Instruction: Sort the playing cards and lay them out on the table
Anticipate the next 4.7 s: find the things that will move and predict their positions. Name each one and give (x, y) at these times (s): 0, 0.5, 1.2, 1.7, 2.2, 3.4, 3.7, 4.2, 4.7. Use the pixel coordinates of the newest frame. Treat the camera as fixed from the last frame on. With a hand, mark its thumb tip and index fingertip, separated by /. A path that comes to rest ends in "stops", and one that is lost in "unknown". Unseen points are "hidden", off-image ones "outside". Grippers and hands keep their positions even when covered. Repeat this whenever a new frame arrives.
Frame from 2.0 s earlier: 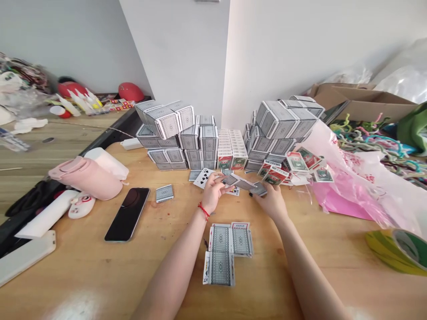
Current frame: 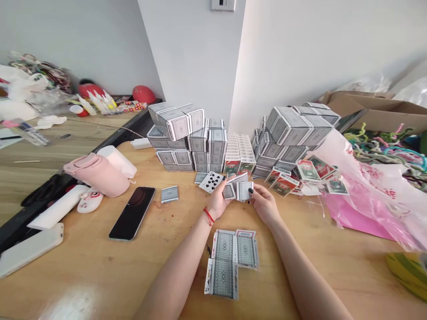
left hand: (227, 180)/(235, 176) (229, 182)/(238, 178) (226, 180)/(235, 176) (227, 180)/(235, 177) (234, 184)/(242, 181) (234, 185)/(234, 183) (236, 188)/(235, 185) (232, 184)/(230, 183) (231, 183)/(230, 183)
right hand: (252, 192)/(251, 187) (248, 194)/(248, 192) (248, 194)/(250, 192) (249, 194)/(250, 191) (245, 198)/(242, 186) (235, 205)/(237, 185) (235, 203)/(238, 186) (236, 203)/(241, 187) (236, 203)/(242, 188)

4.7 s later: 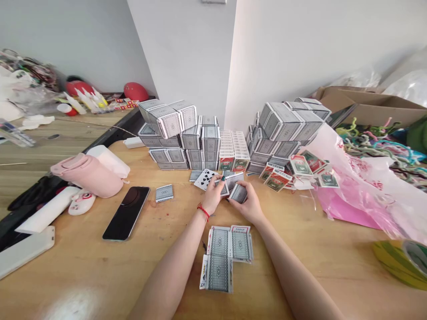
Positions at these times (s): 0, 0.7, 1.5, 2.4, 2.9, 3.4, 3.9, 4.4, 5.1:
left hand: (226, 180)/(224, 180) (227, 181)/(224, 181) (232, 186)/(231, 184) (228, 184)/(229, 181) (227, 186)/(226, 178) (226, 185)/(229, 181) (229, 187)/(231, 183) (232, 188)/(237, 186) (229, 186)/(234, 178)
right hand: (231, 200)/(237, 185) (231, 202)/(236, 187) (230, 202)/(234, 187) (229, 203)/(230, 191) (231, 203)/(228, 190) (230, 203)/(226, 190) (232, 203)/(227, 193) (235, 200)/(231, 192) (232, 197)/(227, 193)

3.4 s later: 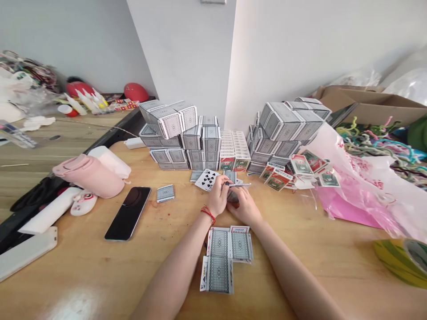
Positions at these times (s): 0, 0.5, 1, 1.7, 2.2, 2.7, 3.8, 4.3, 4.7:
folded grey-backed playing card strip: (237, 185) (236, 185) (238, 184) (239, 183) (239, 183) (238, 180) (211, 180) (215, 178) (207, 179)
left hand: (227, 185)/(230, 181) (229, 187)/(232, 183) (233, 187)/(237, 185) (230, 186)/(235, 177) (231, 184)/(236, 182) (235, 187)/(239, 176) (223, 190)/(220, 186) (227, 189)/(221, 182) (213, 177)/(208, 172)
right hand: (230, 202)/(227, 189) (232, 202)/(228, 193) (236, 200)/(231, 191) (232, 197)/(228, 192) (232, 197)/(235, 197) (232, 197)/(234, 194) (230, 201)/(223, 195) (232, 201)/(228, 195) (233, 198)/(234, 181)

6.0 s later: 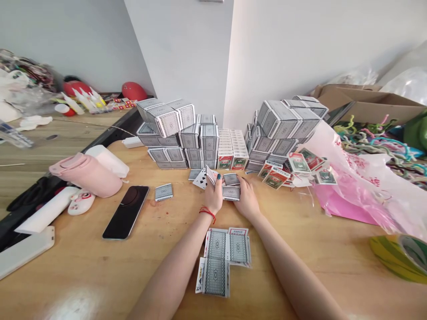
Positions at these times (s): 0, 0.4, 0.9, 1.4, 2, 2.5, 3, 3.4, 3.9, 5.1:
folded grey-backed playing card strip: (211, 176) (210, 179) (206, 181) (206, 183) (198, 178) (197, 178) (200, 180) (201, 180) (206, 182) (212, 184)
folded grey-backed playing card: (231, 192) (235, 195) (229, 185) (224, 179) (220, 179) (220, 179) (220, 180) (220, 182) (222, 183) (225, 184)
folded grey-backed playing card: (231, 180) (244, 181) (252, 178) stops
jack playing card: hidden hidden (232, 194) (235, 192) (243, 182) (243, 180) (239, 184) stops
left hand: (219, 176)/(222, 174) (218, 177)/(227, 182) (222, 182)/(218, 179) (220, 180)/(216, 170) (216, 177)/(212, 168) (215, 177)/(211, 168) (215, 176)/(211, 170) (215, 175)/(217, 174) (216, 177)/(218, 174) (220, 181)/(220, 176)
right hand: (236, 195)/(236, 177) (247, 188)/(249, 175) (228, 195)/(238, 177) (231, 194)/(241, 181) (247, 182)/(250, 180) (246, 182)/(249, 180) (240, 185)/(243, 187) (239, 186)/(244, 188) stops

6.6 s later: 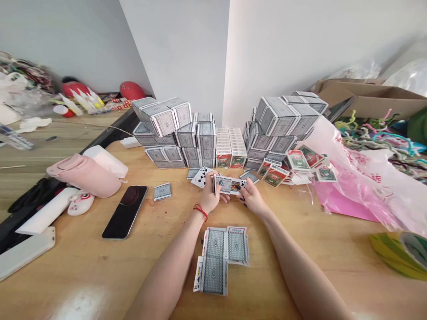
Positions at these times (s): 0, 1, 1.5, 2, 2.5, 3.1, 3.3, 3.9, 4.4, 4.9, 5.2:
folded grey-backed playing card: (225, 185) (229, 186) (222, 180) (221, 178) (216, 177) (217, 177) (218, 177) (223, 181) (223, 183) stops
folded grey-backed playing card: (250, 178) (250, 178) (250, 177) (249, 178) (245, 179) (244, 179) (244, 179) (246, 183) (244, 187) stops
jack playing card: (237, 186) (237, 186) (235, 179) (231, 178) (228, 174) (228, 174) (229, 174) (233, 181) (232, 184) stops
left hand: (223, 183)/(219, 176) (229, 190)/(224, 181) (227, 184)/(217, 175) (224, 184)/(215, 174) (221, 181)/(210, 173) (222, 181)/(211, 173) (222, 182)/(212, 174) (226, 187)/(218, 176) (225, 190)/(219, 176) (225, 190)/(219, 179) (226, 191)/(219, 180)
right hand: (237, 184)/(242, 187) (236, 186)/(241, 189) (252, 181)/(254, 176) (248, 180)/(249, 181) (244, 183)/(248, 178) (243, 182)/(247, 178) (243, 182)/(247, 178) (243, 182)/(248, 178) (242, 186)/(240, 178) (242, 185)/(241, 181) (242, 186)/(241, 182)

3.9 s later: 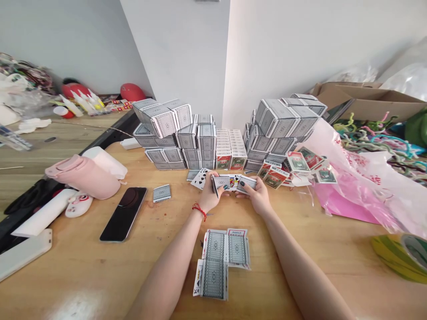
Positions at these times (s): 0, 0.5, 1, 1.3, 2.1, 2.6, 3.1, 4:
folded grey-backed playing card strip: (215, 185) (214, 184) (215, 184) (215, 183) (220, 185) (224, 186) (221, 183) (184, 181)
folded grey-backed playing card: (223, 182) (223, 185) (223, 185) (223, 186) (226, 188) (228, 187) (231, 188) (197, 174)
folded grey-backed playing card: (246, 185) (244, 188) (246, 190) (246, 191) (245, 192) (243, 191) (246, 190) (212, 167)
left hand: (226, 188)/(219, 177) (225, 191)/(219, 178) (225, 191)/(219, 180) (226, 193)/(219, 181) (230, 194)/(223, 182) (236, 195)/(226, 185) (236, 192)/(228, 182) (201, 174)/(195, 172)
right hand: (244, 184)/(248, 180) (242, 187)/(240, 179) (242, 187)/(241, 182) (242, 188)/(241, 184) (241, 187)/(240, 184) (239, 187)/(238, 185) (247, 182)/(242, 175) (207, 192)/(204, 184)

